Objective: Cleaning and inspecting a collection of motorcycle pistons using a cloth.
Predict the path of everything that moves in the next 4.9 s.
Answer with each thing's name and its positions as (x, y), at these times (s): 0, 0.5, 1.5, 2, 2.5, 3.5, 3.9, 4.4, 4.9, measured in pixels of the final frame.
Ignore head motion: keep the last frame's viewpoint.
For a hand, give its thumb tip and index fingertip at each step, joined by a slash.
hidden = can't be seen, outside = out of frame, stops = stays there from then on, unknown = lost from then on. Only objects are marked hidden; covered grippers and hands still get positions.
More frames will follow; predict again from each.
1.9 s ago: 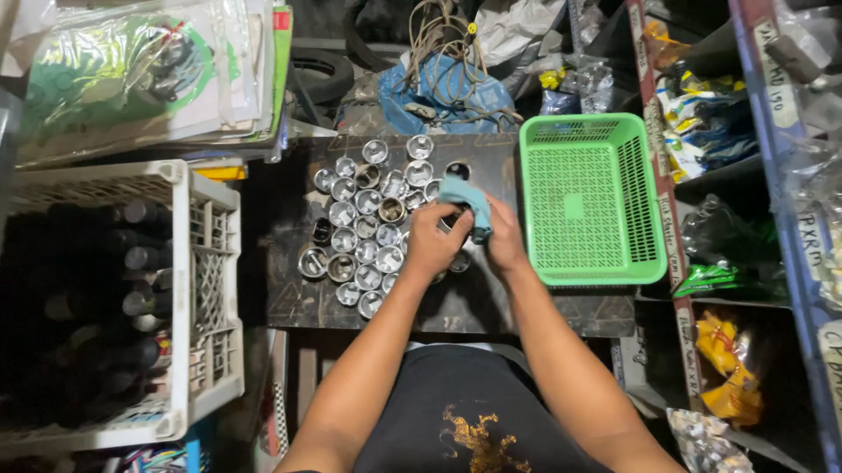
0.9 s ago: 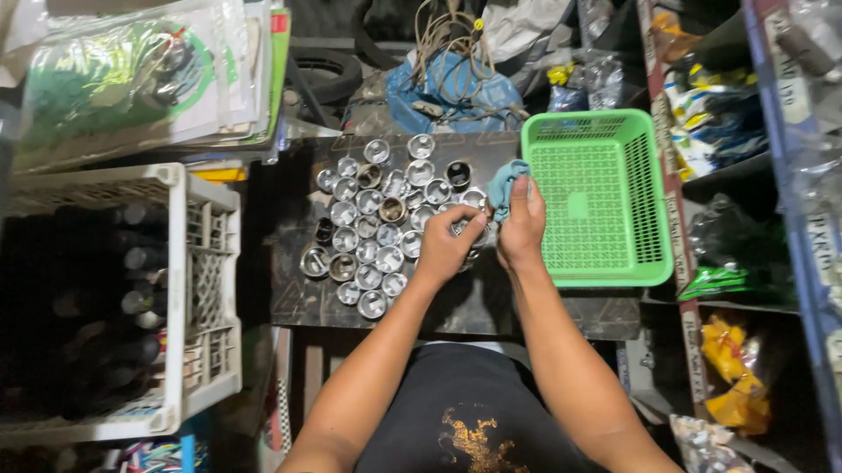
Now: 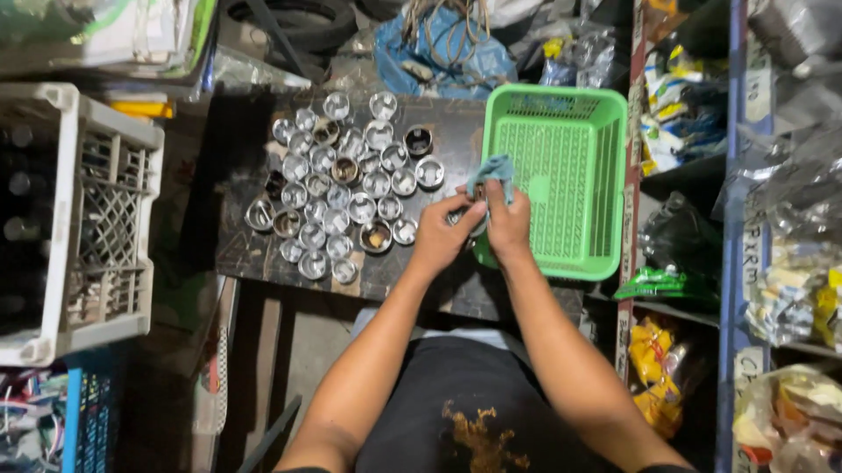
light blue cloth: (493, 175) (464, 166) (407, 182) (474, 168) (445, 165) (445, 166) (458, 169) (446, 184) (414, 190)
silver motorcycle piston: (468, 221) (435, 216) (394, 218) (424, 217) (429, 221) (378, 193) (399, 200) (403, 193) (395, 198)
steel piston pin: (476, 192) (447, 172) (396, 175) (430, 184) (423, 180) (408, 171) (394, 152) (385, 143) (386, 152)
left hand: (482, 209)/(480, 213) (438, 185)/(443, 213) (393, 178)/(406, 214) (424, 183)/(426, 211) (434, 190)/(434, 216) (384, 160)/(404, 166) (390, 158)/(401, 184) (382, 150)/(399, 171) (387, 162)/(392, 181)
right hand: (475, 173)/(473, 198) (450, 172)/(445, 194) (382, 185)/(384, 209) (468, 171)/(477, 154) (434, 171)/(431, 166) (430, 167)/(433, 174) (474, 162)/(443, 169) (431, 193)/(441, 174) (406, 206)/(410, 184)

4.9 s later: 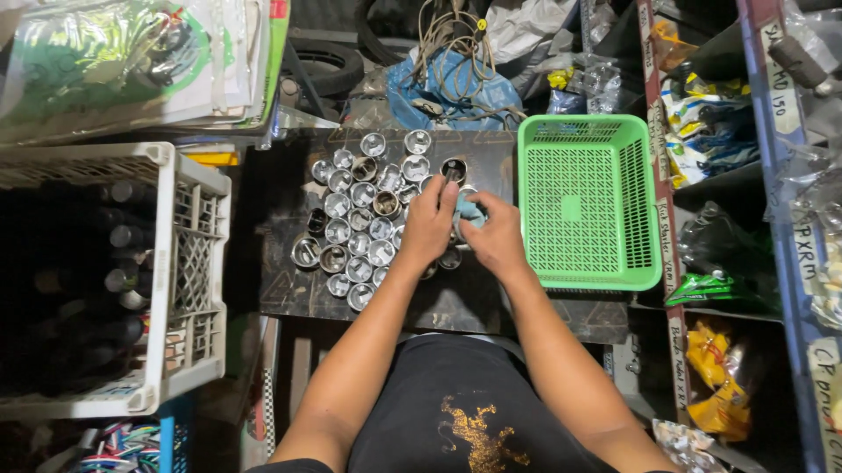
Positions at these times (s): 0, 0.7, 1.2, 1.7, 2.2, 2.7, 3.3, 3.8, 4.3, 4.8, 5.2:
light blue cloth: (468, 209) (467, 220) (481, 213) (501, 222) (472, 222) (484, 222) (490, 226) (517, 219) (465, 230) (504, 219) (509, 225)
silver motorcycle piston: (459, 218) (444, 209) (465, 214) (462, 210) (464, 208) (469, 217) (463, 207) (457, 194) (464, 191) (479, 203) (475, 209)
steel piston pin: (449, 175) (448, 170) (448, 166) (449, 161) (459, 163) (463, 166) (447, 158) (444, 154) (442, 150) (467, 156) (465, 156)
left hand: (453, 184)/(452, 202) (423, 160)/(437, 181) (454, 170)/(465, 193) (449, 164)/(465, 185) (459, 172)/(474, 191) (461, 174)/(480, 188) (443, 163)/(469, 180) (425, 147)/(452, 163) (435, 153)/(464, 166) (460, 157)/(487, 173) (462, 159)/(483, 179)
right hand: (461, 225)/(465, 204) (453, 219)/(462, 207) (465, 223)/(476, 197) (480, 214)/(487, 201) (458, 215)/(464, 187) (480, 184)/(474, 191) (472, 212)/(472, 182) (532, 182)/(510, 180) (477, 230)/(469, 202) (481, 218)/(488, 208) (487, 209)/(486, 204)

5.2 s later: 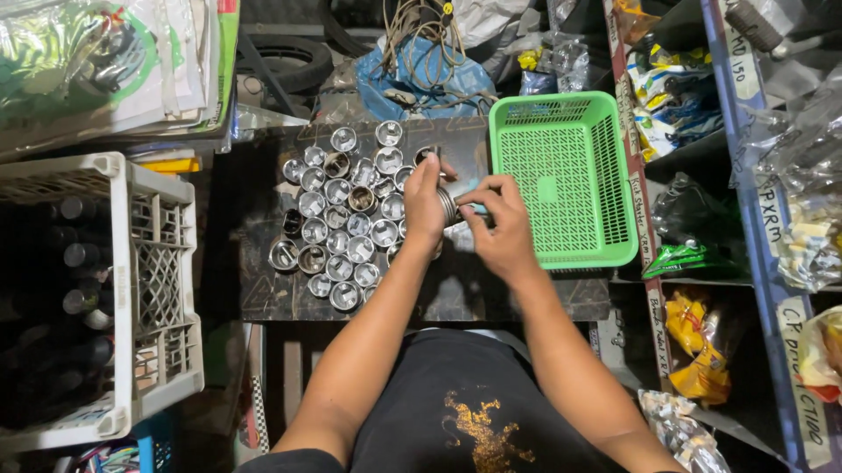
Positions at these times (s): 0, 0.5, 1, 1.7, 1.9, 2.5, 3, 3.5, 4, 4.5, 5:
light blue cloth: (484, 221) (478, 201) (433, 203) (420, 222) (441, 224) (492, 209) (510, 214) (495, 246) (477, 247) (485, 232) (499, 215)
silver motorcycle piston: (450, 206) (437, 207) (412, 202) (401, 209) (414, 200) (461, 206) (487, 211) (487, 197) (473, 193) (472, 186) (470, 193)
steel piston pin: (435, 154) (427, 158) (419, 156) (407, 153) (403, 152) (450, 158) (479, 166) (462, 151) (439, 147) (431, 146) (440, 148)
left hand: (433, 157)/(457, 176) (425, 161)/(444, 181) (405, 164)/(419, 180) (395, 164)/(412, 184) (396, 156)/(420, 177) (444, 163)/(466, 184) (474, 169)/(497, 189) (459, 158)/(487, 175) (431, 155)/(460, 164) (435, 153)/(457, 164) (445, 152)/(464, 170)
right hand: (462, 206)/(459, 201) (479, 189)/(487, 172) (423, 216)/(432, 182) (412, 222)/(442, 216) (430, 219)/(461, 215) (456, 223)/(484, 198) (482, 206)/(504, 208) (510, 208)/(510, 209) (480, 209)/(486, 186) (480, 200)/(496, 177) (461, 215)/(514, 182)

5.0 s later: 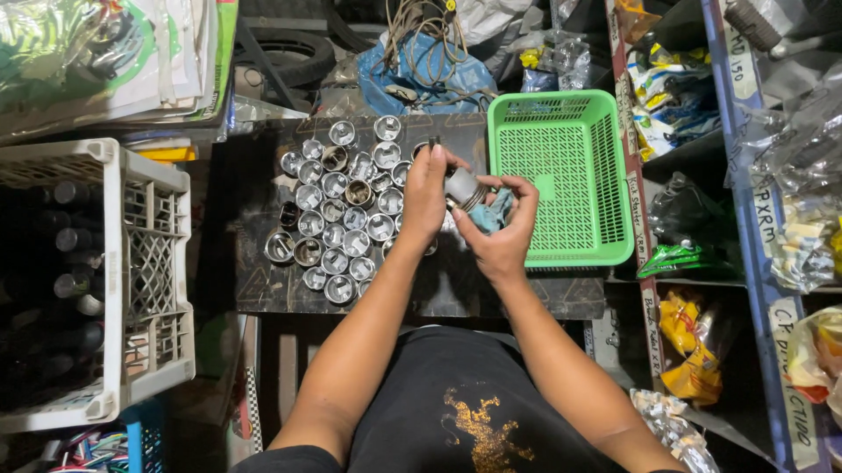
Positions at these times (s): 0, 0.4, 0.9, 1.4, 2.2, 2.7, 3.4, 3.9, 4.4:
light blue cloth: (492, 212) (477, 224) (481, 218) (472, 250) (523, 222) (518, 238) (454, 297) (474, 256) (495, 214)
silver motorcycle piston: (463, 189) (461, 197) (459, 198) (465, 200) (510, 226) (503, 236) (459, 258) (468, 244) (474, 222)
steel piston pin: (434, 143) (425, 145) (421, 146) (427, 149) (465, 181) (457, 190) (416, 211) (428, 193) (425, 188)
left hand: (439, 147)/(458, 166) (435, 146)/(451, 162) (435, 146)/(450, 163) (439, 149)/(452, 164) (478, 179)/(491, 190) (471, 189)/(481, 200) (429, 210)/(441, 224) (442, 193)/(454, 207) (430, 184)/(446, 193)
right hand: (454, 211)/(508, 179) (444, 219)/(480, 193) (445, 223)/(475, 191) (461, 215)/(468, 200) (510, 254)/(526, 191) (507, 259)/(515, 203) (442, 266)/(460, 288) (455, 269)/(472, 272) (503, 234)/(503, 213)

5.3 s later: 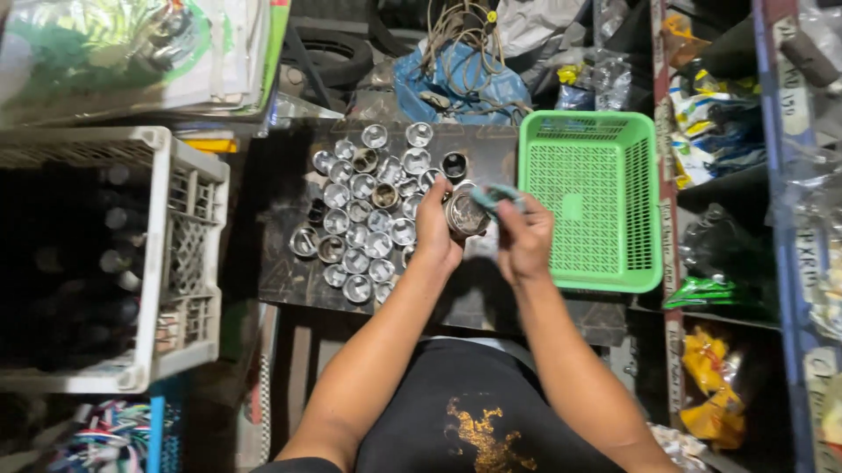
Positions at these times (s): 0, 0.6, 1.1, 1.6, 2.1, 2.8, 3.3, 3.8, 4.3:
light blue cloth: (497, 198) (491, 203) (477, 202) (485, 194) (505, 214) (546, 236) (572, 244) (585, 243) (560, 242)
silver motorcycle piston: (466, 210) (455, 213) (452, 200) (447, 202) (465, 200) (508, 222) (534, 228) (546, 229) (530, 231)
steel piston pin: (433, 177) (421, 164) (412, 152) (409, 150) (427, 150) (488, 163) (519, 169) (532, 169) (511, 174)
left hand: (436, 177)/(450, 189) (426, 164)/(440, 179) (422, 151)/(434, 169) (419, 149)/(433, 169) (440, 149)/(451, 167) (502, 164)/(506, 185) (535, 172)/(538, 190) (546, 174)/(551, 191) (526, 177)/(532, 196)
right hand: (497, 204)/(499, 191) (499, 189)/(501, 187) (450, 207)/(465, 205) (467, 191)/(469, 183) (471, 209)/(481, 197) (521, 227)/(528, 217) (544, 237)/(556, 233) (557, 237)/(569, 233) (541, 230)/(563, 232)

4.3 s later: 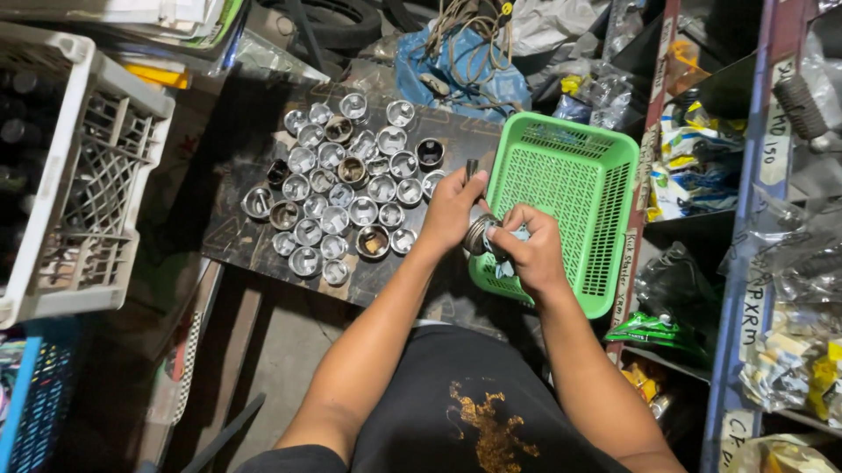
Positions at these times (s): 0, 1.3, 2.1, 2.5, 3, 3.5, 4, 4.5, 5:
light blue cloth: (505, 248) (534, 226) (485, 233) (428, 221) (401, 203) (413, 190) (435, 197) (424, 203) (416, 209)
silver motorcycle piston: (479, 231) (492, 215) (445, 232) (399, 215) (396, 170) (394, 155) (397, 151) (388, 150) (384, 156)
steel piston pin: (471, 168) (471, 154) (441, 174) (426, 184) (406, 166) (409, 162) (426, 165) (411, 173) (405, 177)
left hand: (485, 174)/(488, 195) (484, 158)/(486, 176) (474, 200)/(472, 205) (420, 173)/(414, 194) (394, 144)/(402, 142) (382, 123)/(403, 121) (409, 137)/(406, 138) (398, 129)/(406, 145) (396, 130)/(400, 151)
right hand: (488, 232)/(511, 238) (515, 211)/(534, 224) (498, 192)/(495, 171) (434, 182)/(436, 177) (415, 172)/(418, 167) (420, 169)/(421, 160) (436, 172)/(441, 164) (417, 183)/(425, 179) (414, 190)/(422, 183)

